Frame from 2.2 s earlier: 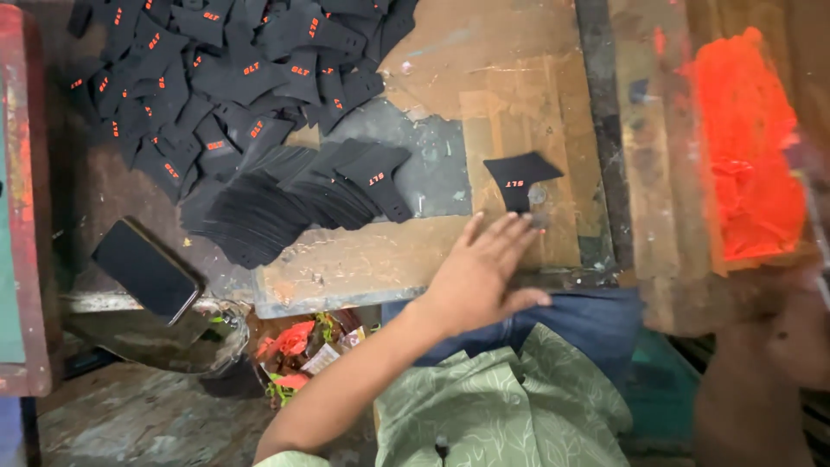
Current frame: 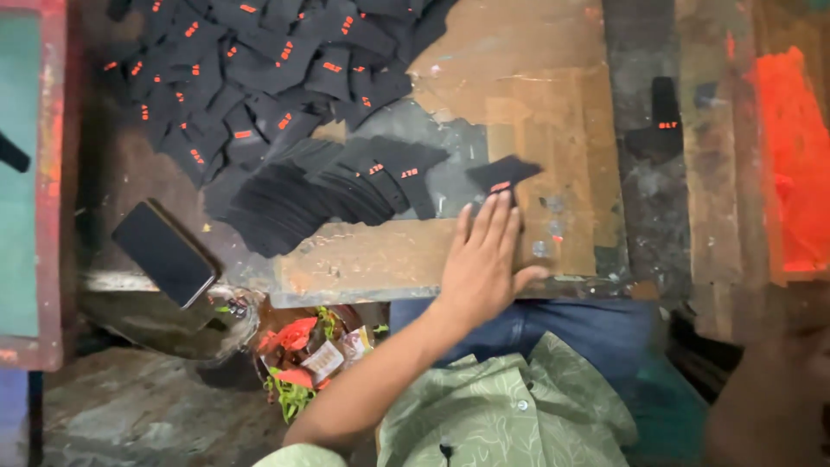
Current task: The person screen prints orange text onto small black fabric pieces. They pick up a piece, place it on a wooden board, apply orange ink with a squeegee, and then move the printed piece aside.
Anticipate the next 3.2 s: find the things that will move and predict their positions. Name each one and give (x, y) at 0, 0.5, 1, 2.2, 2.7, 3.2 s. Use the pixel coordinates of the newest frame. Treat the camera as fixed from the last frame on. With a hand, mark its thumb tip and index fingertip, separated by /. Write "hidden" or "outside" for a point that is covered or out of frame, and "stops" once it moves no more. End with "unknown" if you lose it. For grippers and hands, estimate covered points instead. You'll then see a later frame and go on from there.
wooden screen printing frame with orange ink: hidden (779, 143) (688, 141) hidden hidden hidden
small squeegee: hidden (810, 236) (560, 222) hidden hidden hidden
black fabric piece: (502, 179) (560, 178) hidden (472, 28) hidden hidden
black fabric piece: (410, 169) (410, 169) (410, 169) (410, 169) (492, 174) (558, 174)
left hand: (542, 276)/(506, 211) (580, 296)/(568, 212) (520, 247)/(482, 203) (441, 58)/(430, 51) (536, 265)/(498, 203) (583, 288)/(569, 215)

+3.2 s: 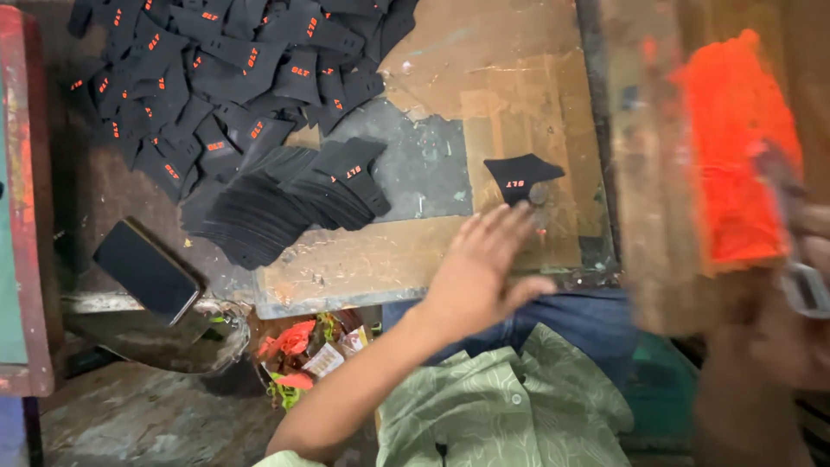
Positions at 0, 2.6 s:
black fabric piece: (353, 169) (523, 182)

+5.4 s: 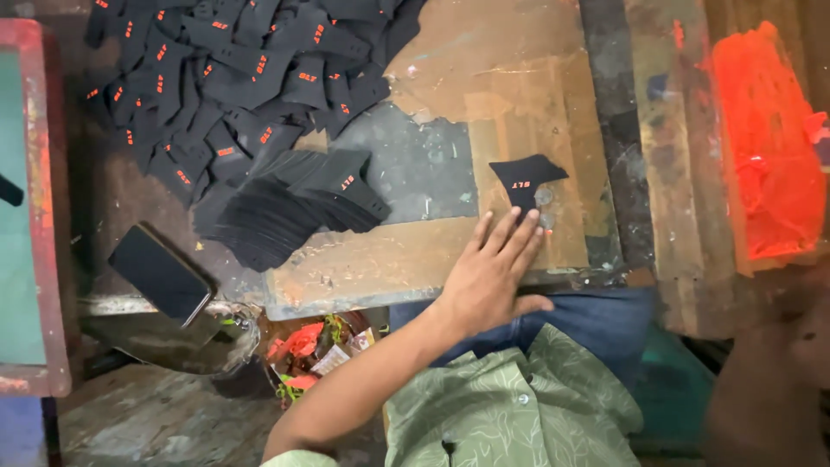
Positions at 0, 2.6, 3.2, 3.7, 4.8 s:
wooden screen printing frame with orange ink: hidden hidden (745, 126) (669, 123) hidden
small squeegee: hidden hidden (783, 223) (543, 234) hidden
black fabric piece: (345, 179) (454, 175) (523, 183) hidden (506, 181)
left hand: (550, 302)/(533, 223) (517, 266)/(474, 208) (542, 292)/(528, 220) (501, 246)/(462, 203) (464, 153)/(458, 145)

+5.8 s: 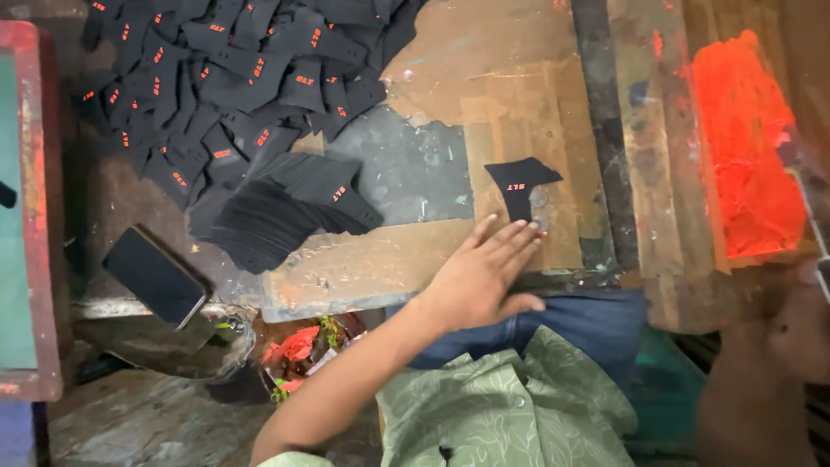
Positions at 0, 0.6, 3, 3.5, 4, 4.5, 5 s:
wooden screen printing frame with orange ink: (746, 136) (656, 120) (729, 128) (661, 121) (667, 113) outside outside
small squeegee: (812, 214) (538, 241) (788, 215) (536, 223) (542, 231) outside outside
black fabric piece: (338, 189) (338, 189) (521, 173) (524, 177) (526, 181) (528, 184) hidden
left hand: (540, 308)/(532, 233) (495, 243)/(456, 204) (547, 284)/(536, 209) (496, 241)/(459, 200) (498, 241)/(473, 199) (507, 164)/(490, 161) (553, 118)/(528, 93)
right hand: (779, 277)/(798, 252) (563, 260)/(538, 241) (762, 230)/(770, 210) (562, 243)/(535, 223) (569, 257)/(548, 235) (813, 287)/(828, 282) (829, 364)/outside

